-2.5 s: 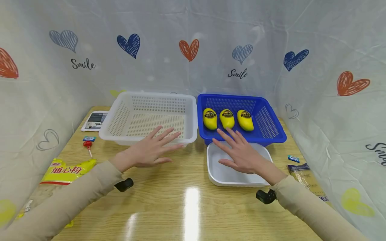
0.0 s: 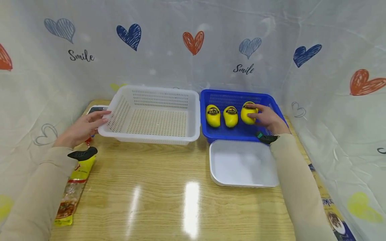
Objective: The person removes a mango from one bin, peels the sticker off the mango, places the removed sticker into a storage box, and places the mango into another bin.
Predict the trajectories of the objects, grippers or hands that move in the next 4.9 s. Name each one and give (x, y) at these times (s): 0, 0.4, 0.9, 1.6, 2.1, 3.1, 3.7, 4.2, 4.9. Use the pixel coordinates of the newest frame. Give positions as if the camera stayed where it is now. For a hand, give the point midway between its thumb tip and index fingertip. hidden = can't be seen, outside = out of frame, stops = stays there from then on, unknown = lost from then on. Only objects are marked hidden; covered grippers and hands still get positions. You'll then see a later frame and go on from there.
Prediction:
yellow mango: (249, 113) (240, 123) (207, 167) (183, 173) (184, 169) (175, 169) stops
black and gold sticker: (250, 106) (240, 116) (206, 158) (183, 166) (184, 161) (175, 162) (175, 162) (176, 163) (205, 146)
left hand: (106, 115) (107, 116) (107, 116) (92, 104) (134, 134) (172, 164) stops
right hand: (246, 111) (239, 124) (206, 169) (180, 174) (182, 168) (179, 162) (176, 161) (174, 161) (207, 144)

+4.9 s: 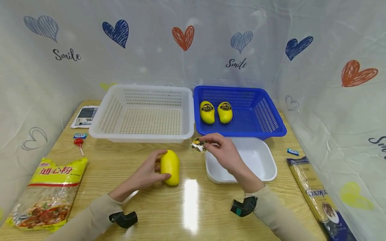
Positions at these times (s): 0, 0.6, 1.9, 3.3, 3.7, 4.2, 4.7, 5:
yellow mango: (170, 168) (170, 168) (170, 168) (176, 173) (175, 174) (175, 176) stops
black and gold sticker: (198, 145) (223, 159) (216, 159) stops
left hand: (168, 164) (168, 164) (167, 163) (171, 168) (137, 142) (94, 119) stops
right hand: (200, 142) (222, 156) (216, 160) (181, 167) (175, 169) (171, 173) (170, 177) (170, 178)

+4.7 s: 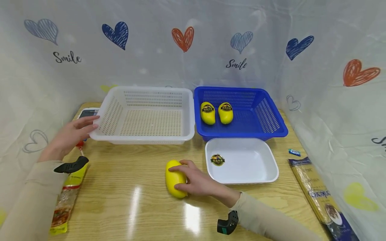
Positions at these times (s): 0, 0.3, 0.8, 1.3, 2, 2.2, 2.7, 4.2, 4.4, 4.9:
yellow mango: (176, 179) (176, 180) (180, 156) (173, 121) (166, 128) (166, 128) (164, 128) (168, 128) stops
right hand: (170, 179) (171, 180) (175, 151) (166, 114) (160, 123) (160, 125) (158, 123) (224, 112) (222, 113) (226, 114)

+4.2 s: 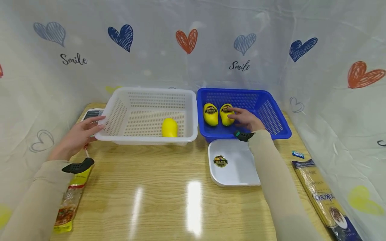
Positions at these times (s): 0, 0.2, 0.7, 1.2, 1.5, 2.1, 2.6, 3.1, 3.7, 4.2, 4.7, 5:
yellow mango: (227, 114) (226, 115) (231, 118) (230, 114) (222, 126) (193, 179) (186, 179) (182, 176) (183, 176) (181, 176) (175, 171) (175, 172)
black and gold sticker: (227, 109) (225, 109) (229, 112) (227, 109) (220, 120) (190, 172) (183, 173) (180, 170) (181, 170) (180, 169) (176, 165) (175, 166)
left hand: (102, 121) (102, 121) (102, 121) (102, 121) (102, 121) (101, 121) (102, 122) (101, 122) (127, 133) (173, 172) (175, 166) (175, 166)
right hand: (227, 113) (224, 114) (229, 115) (229, 114) (224, 127) (193, 181) (183, 181) (181, 177) (183, 178) (187, 171) (179, 165) (177, 165)

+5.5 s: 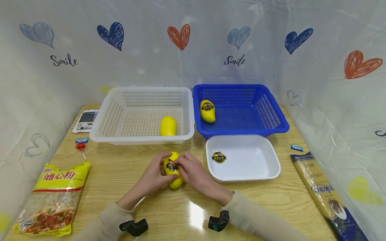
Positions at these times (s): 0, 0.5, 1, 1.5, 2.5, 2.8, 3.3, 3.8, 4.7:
black and gold sticker: (172, 165) (181, 159) (226, 146) (232, 157) stops
left hand: (173, 165) (173, 165) (173, 166) (173, 165) (173, 166) (172, 166) (176, 166) (159, 156) (93, 125)
right hand: (173, 166) (183, 158) (223, 143) (232, 155) (232, 160) (228, 156) (201, 161) (178, 170) (173, 174)

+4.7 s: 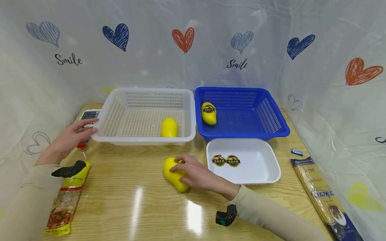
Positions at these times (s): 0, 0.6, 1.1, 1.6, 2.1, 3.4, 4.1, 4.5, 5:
yellow mango: (176, 175) (175, 176) (176, 177) (174, 158) (177, 130) (173, 125) (169, 129) stops
right hand: (174, 175) (172, 177) (171, 177) (169, 159) (173, 126) (165, 122) (163, 127) (164, 124) (189, 135)

